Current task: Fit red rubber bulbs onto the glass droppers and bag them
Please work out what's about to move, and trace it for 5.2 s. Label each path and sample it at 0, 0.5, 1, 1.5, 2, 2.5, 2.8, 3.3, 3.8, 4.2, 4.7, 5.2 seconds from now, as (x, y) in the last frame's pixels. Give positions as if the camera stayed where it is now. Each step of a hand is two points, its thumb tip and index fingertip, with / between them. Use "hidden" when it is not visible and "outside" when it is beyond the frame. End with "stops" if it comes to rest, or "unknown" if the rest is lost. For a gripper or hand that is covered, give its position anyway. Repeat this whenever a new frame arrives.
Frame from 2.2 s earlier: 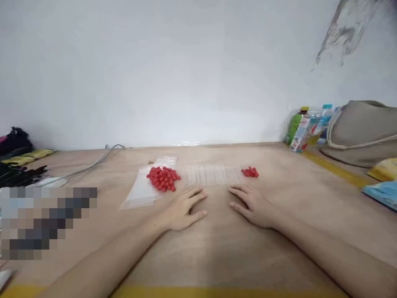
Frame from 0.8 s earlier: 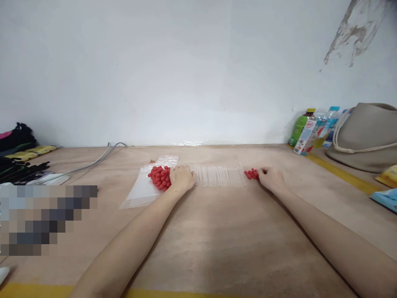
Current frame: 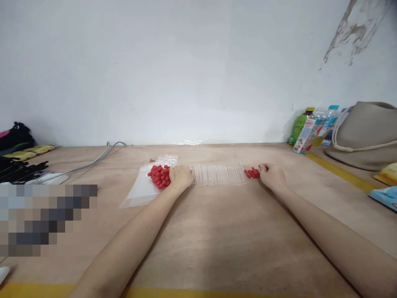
red rubber bulb: (261, 169) (251, 164) (232, 179) (230, 179) (225, 187) (224, 189) (223, 190) (223, 192) (224, 192) (225, 189) (227, 186) (227, 186)
clear glass dropper tube: hidden hidden (195, 174) (206, 179) (212, 187) (212, 188) (214, 190) (214, 191) (215, 191) (214, 188) stops
left hand: (190, 171)/(187, 175) (194, 171)/(187, 174) (193, 165)/(190, 167) (198, 184)/(205, 181) (205, 190)/(212, 187) (206, 192)/(213, 188) (206, 193)/(215, 189) (206, 194)/(215, 190) (206, 194)/(214, 189) (204, 192)/(213, 189) stops
right hand: (261, 166)/(259, 168) (249, 166)/(246, 164) (231, 181)/(227, 176) (230, 181)/(224, 177) (224, 190)/(219, 188) (223, 191)/(219, 190) (224, 192)/(218, 192) (224, 193)/(217, 192) (224, 194)/(218, 193) (223, 192)/(219, 191) (223, 188)/(220, 188) (222, 188)/(220, 188)

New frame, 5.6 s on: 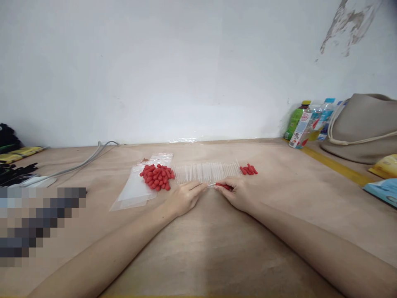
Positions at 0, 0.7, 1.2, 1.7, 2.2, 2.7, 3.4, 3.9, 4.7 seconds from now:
left hand: (200, 191)/(208, 186) (197, 191)/(211, 187) (200, 192)/(212, 190) (204, 190)/(208, 184) (202, 192)/(204, 192) stops
right hand: (217, 187)/(216, 188) (217, 190)/(215, 191) (217, 195)/(216, 197) (220, 190)/(215, 186) (222, 190)/(220, 190) (221, 195)/(219, 194) (219, 195)/(216, 193) (224, 189)/(218, 186) (222, 195)/(217, 191)

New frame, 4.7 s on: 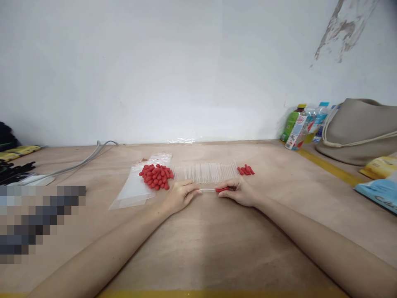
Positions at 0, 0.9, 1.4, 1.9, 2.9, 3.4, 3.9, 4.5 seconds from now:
red rubber bulb: (222, 190) (283, 145) (256, 157) (250, 162) stops
clear glass dropper tube: (205, 190) (267, 151) (259, 169) (256, 174) stops
red rubber bulb: hidden hidden hidden hidden (247, 160) (224, 182) (225, 179) (217, 186)
clear glass dropper tube: hidden hidden hidden hidden hidden hidden (199, 169) (205, 186)
left hand: (201, 191)/(201, 192) (197, 187)/(201, 179) (198, 188)/(201, 180) (198, 188)/(201, 180) (195, 183)/(195, 180) (201, 169)/(194, 171) (197, 169)/(195, 171) (199, 189)/(203, 187)
right hand: (220, 195)/(215, 190) (276, 144)/(276, 143) (252, 161)/(253, 159) (252, 160)/(252, 161) (241, 157)/(241, 160) (222, 182)/(219, 182) (222, 182)/(220, 180) (218, 189)/(214, 188)

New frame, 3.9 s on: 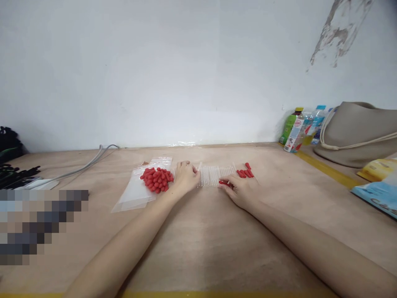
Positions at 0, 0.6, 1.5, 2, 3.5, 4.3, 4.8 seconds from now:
red rubber bulb: (225, 182) (217, 189) (216, 195) (218, 195) (221, 183) (257, 163) (252, 165)
clear glass dropper tube: (198, 172) (204, 189) (207, 195) (208, 195) (207, 189) (260, 175) (258, 177)
left hand: (197, 172)/(195, 174) (198, 193)/(202, 190) (198, 197)/(207, 195) (200, 197)/(208, 195) (201, 197)/(204, 195) stops
right hand: (221, 185)/(219, 183) (217, 192)/(213, 191) (217, 197)/(211, 197) (215, 198)/(213, 199) (215, 188)/(214, 180) (254, 165)/(256, 161) (250, 167)/(249, 165)

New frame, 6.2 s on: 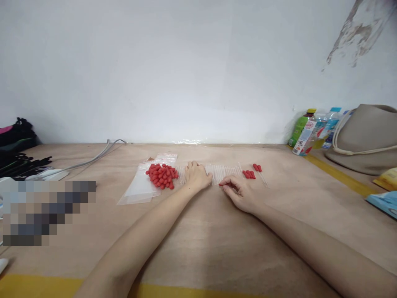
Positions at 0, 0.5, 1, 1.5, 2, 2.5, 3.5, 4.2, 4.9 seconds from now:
red rubber bulb: (224, 184) (225, 186) (224, 186) (224, 187) (225, 191) (225, 196) (256, 158) (256, 163) hidden
clear glass dropper tube: hidden (209, 173) (208, 182) (210, 186) (214, 191) (214, 194) (237, 162) (248, 166) hidden
left hand: (210, 173)/(204, 173) (207, 170)/(204, 173) (200, 187)/(205, 183) (201, 189)/(207, 186) (204, 193)/(213, 190) (204, 195)/(215, 192) (204, 190)/(207, 176) (205, 191)/(208, 184) (200, 176)/(197, 177)
right hand: (225, 187)/(222, 187) (224, 190)/(220, 186) (222, 188)/(216, 186) (222, 189)/(216, 188) (223, 193)/(218, 194) (220, 199)/(219, 200) (248, 156)/(251, 154) (250, 164)/(253, 161) (245, 172)/(244, 176)

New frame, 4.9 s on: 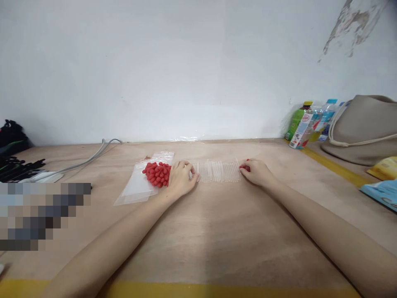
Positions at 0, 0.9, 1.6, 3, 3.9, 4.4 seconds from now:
red rubber bulb: (243, 168) (218, 190) (220, 183) (223, 187) (223, 191) (238, 163)
clear glass dropper tube: hidden (203, 174) (209, 183) (209, 186) (209, 191) (219, 175)
left hand: (198, 174)/(194, 174) (198, 175)/(198, 177) (202, 185)/(208, 183) (203, 188)/(209, 183) (205, 191)/(207, 191) (208, 194)/(211, 180)
right hand: (242, 168)/(242, 171) (219, 191)/(217, 193) (222, 185)/(216, 184) (220, 190)/(217, 186) (218, 194)/(217, 193) (231, 165)/(231, 160)

